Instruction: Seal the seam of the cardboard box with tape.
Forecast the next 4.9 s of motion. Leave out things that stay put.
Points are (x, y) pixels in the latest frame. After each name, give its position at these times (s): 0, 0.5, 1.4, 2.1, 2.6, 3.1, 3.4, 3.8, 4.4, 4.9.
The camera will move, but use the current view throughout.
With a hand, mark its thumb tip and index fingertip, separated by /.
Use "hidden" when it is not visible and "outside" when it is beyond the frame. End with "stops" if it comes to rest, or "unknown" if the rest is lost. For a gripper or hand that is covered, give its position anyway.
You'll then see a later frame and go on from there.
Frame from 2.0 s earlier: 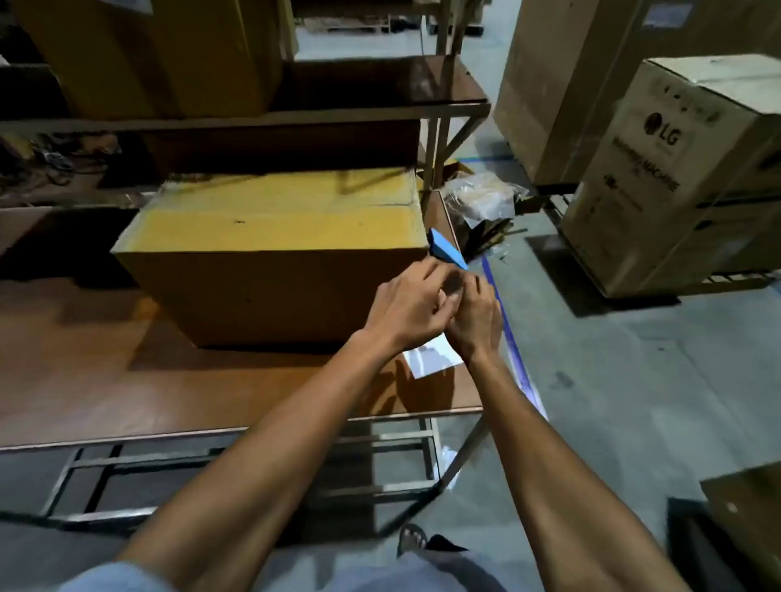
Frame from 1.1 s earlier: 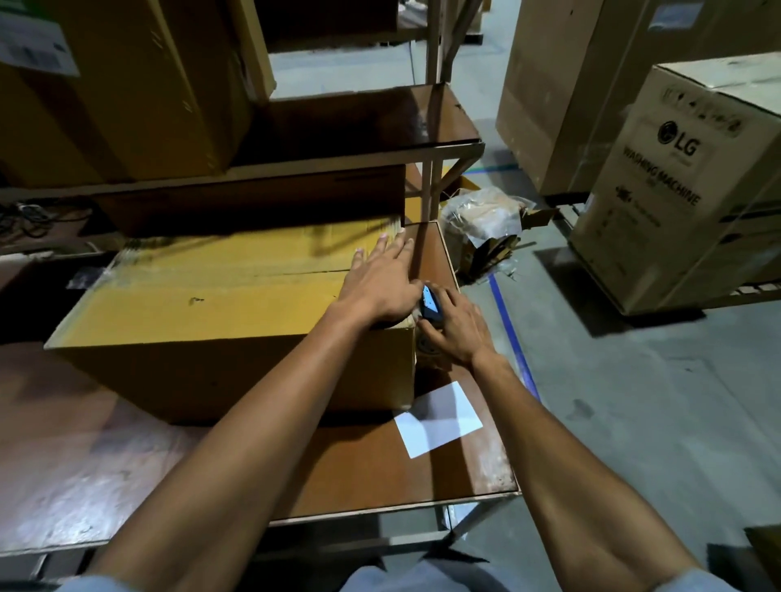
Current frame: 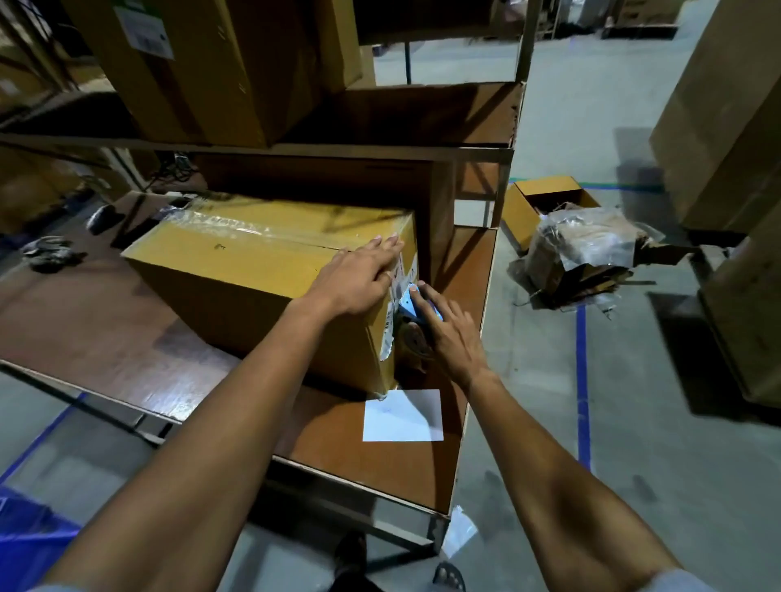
blue tape dispenser with clear tape roll: (414, 322) (421, 318) (416, 318) (412, 332) (419, 318) (417, 312) (422, 327) (419, 340) (431, 326) (439, 345)
right hand: (415, 335)/(417, 289) (418, 331)/(412, 296) (416, 324)/(407, 297) (408, 314)/(403, 283) (412, 328)/(405, 294) (418, 331)/(404, 290) (420, 318)/(400, 288) (408, 314)/(402, 284) (422, 314)/(401, 281) (421, 320)/(423, 308)

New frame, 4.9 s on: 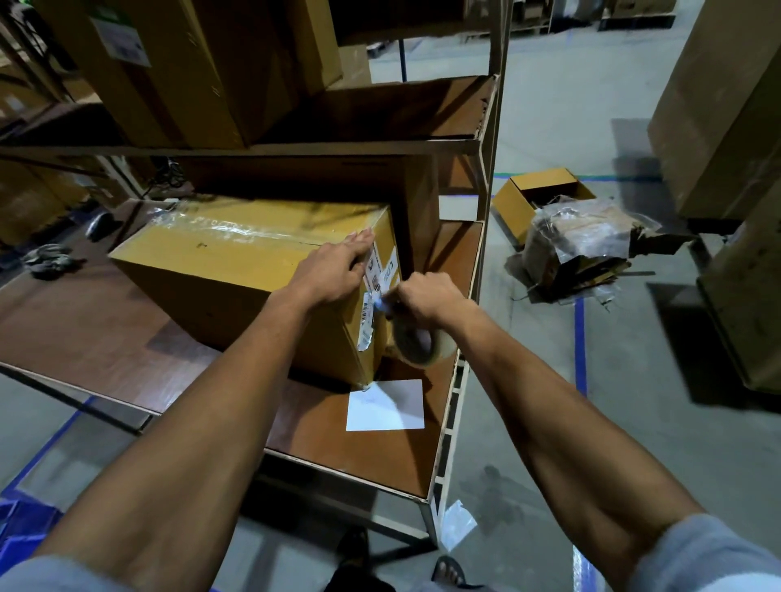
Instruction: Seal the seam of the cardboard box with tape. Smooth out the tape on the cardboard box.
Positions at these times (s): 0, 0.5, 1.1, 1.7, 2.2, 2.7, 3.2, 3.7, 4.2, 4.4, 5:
blue tape dispenser with clear tape roll: (412, 333) (403, 320) (416, 298) (431, 293) (421, 328) (431, 325) (419, 335) stops
left hand: (362, 263)/(375, 230) (362, 260)/(374, 226) (393, 262)/(400, 229) (438, 285)/(422, 259) (425, 332)/(418, 300) (439, 335)/(421, 293) (399, 248)/(405, 223) (340, 246)/(342, 222) (344, 248)/(344, 224) (343, 249)/(349, 222) (339, 253)/(349, 232)
right hand: (396, 310)/(399, 298) (398, 325)/(389, 295) (438, 268)/(446, 254) (444, 288)/(438, 278) (449, 314)/(424, 323) (452, 308)/(441, 321) (397, 256)/(392, 255) (364, 267)/(365, 271) (372, 271)/(380, 268) (368, 254)/(375, 234) (341, 263)/(370, 245)

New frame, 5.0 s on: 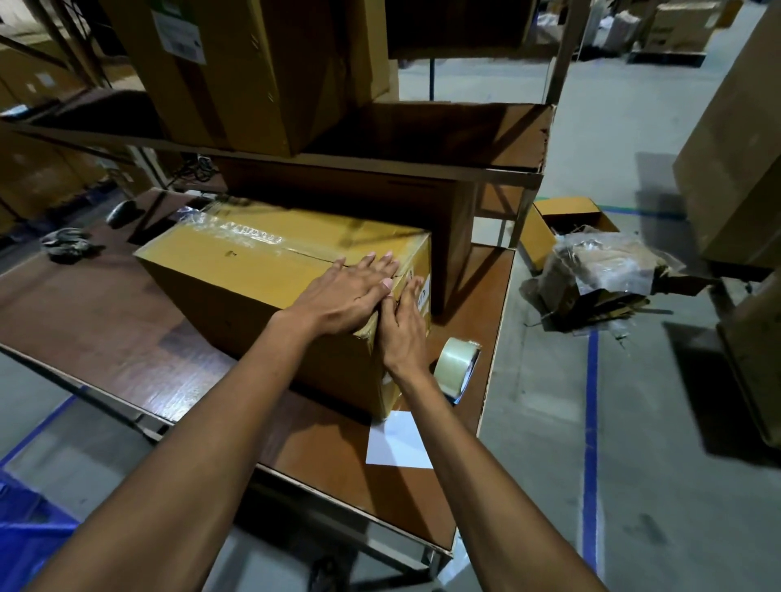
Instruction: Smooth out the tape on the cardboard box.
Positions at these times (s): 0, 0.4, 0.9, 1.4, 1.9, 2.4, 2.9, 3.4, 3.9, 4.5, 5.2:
right hand: (385, 290)/(414, 272) (390, 290)/(411, 275) (386, 289)/(399, 277) (391, 292)/(400, 278) (392, 297)/(399, 283) (391, 304)/(396, 290) (395, 310)/(397, 297) (388, 295)/(394, 279) (393, 296)/(406, 280) (383, 287)/(406, 274) (385, 288)/(404, 278)

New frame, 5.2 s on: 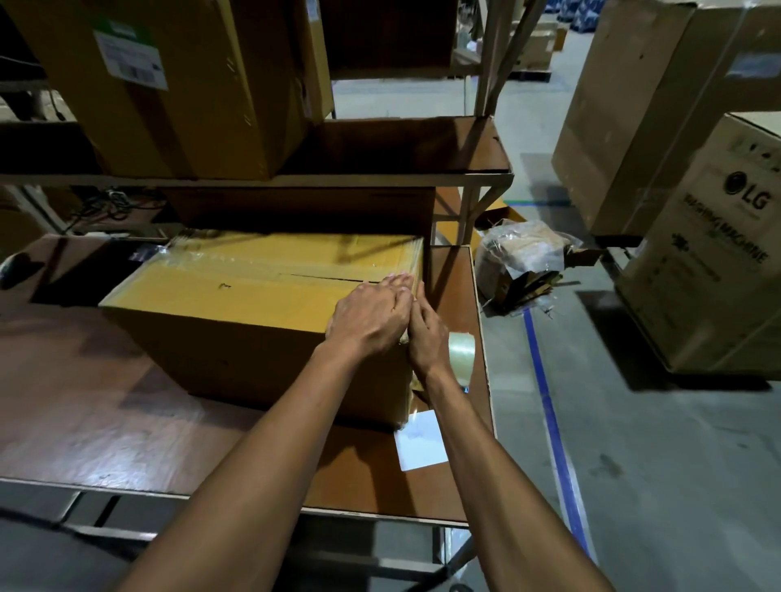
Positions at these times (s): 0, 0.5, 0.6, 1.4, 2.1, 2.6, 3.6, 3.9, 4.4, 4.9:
right hand: (408, 293)/(413, 282) (406, 297)/(412, 284) (407, 295)/(408, 285) (417, 328)/(413, 313) (419, 330)/(419, 299) (420, 341)/(424, 301) (424, 359)/(428, 310) (413, 332)/(426, 285) (429, 324)/(440, 280) (430, 342)/(432, 299)

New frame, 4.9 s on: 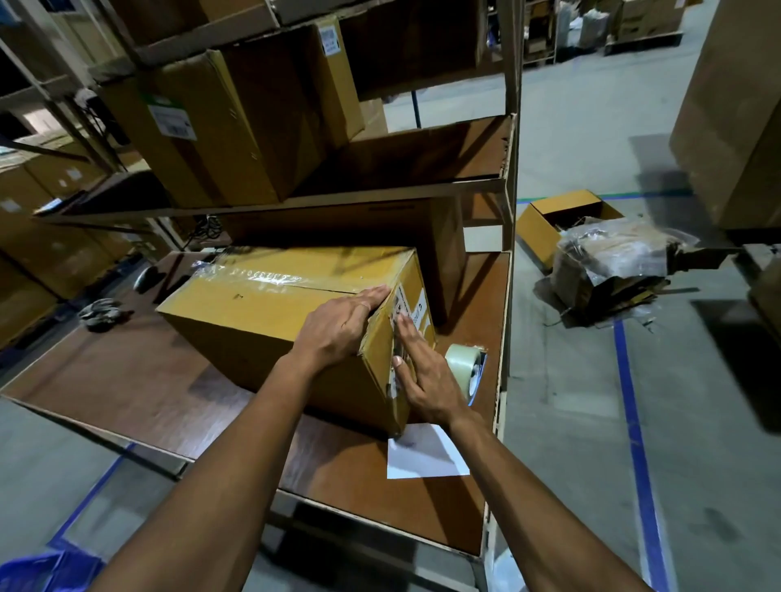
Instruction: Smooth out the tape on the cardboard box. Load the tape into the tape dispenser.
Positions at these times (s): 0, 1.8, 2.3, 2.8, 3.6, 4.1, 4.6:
blue tape dispenser with clear tape roll: (465, 372) (479, 356) (460, 362) (473, 367) (492, 386) (500, 388) (490, 371)
left hand: (368, 306)/(387, 286) (413, 310)/(411, 287) (438, 364)/(441, 337) (431, 381)/(433, 347) (454, 379)/(431, 345) (449, 392)/(441, 337) (453, 392)/(448, 340)
right hand: (396, 353)/(402, 310) (433, 346)/(437, 329) (446, 369)/(485, 347) (453, 368)/(478, 355) (484, 399)/(489, 366) (483, 413)/(486, 359) (452, 400)/(474, 344)

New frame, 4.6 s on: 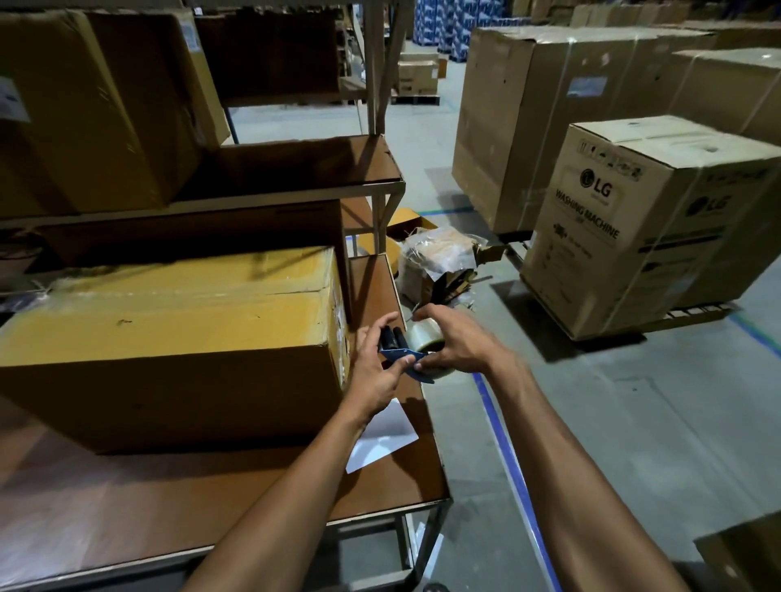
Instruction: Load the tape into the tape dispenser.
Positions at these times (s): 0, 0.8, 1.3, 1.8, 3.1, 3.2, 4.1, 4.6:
blue tape dispenser with clear tape roll: (415, 345) (412, 326) (412, 325) (410, 325) (418, 330) stops
left hand: (410, 359)/(399, 315) (410, 322)/(388, 317) (395, 318)/(389, 322) (390, 313)/(388, 315) (396, 320)/(395, 323) (392, 321)/(394, 325) (388, 321)/(391, 326) (369, 303)/(390, 319)
right hand: (412, 366)/(415, 317) (411, 344)/(423, 307) (408, 347)/(425, 314) (410, 354)/(423, 307) (428, 359)/(428, 308) (428, 360)/(429, 311) (420, 354)/(423, 316) (415, 349)/(418, 324)

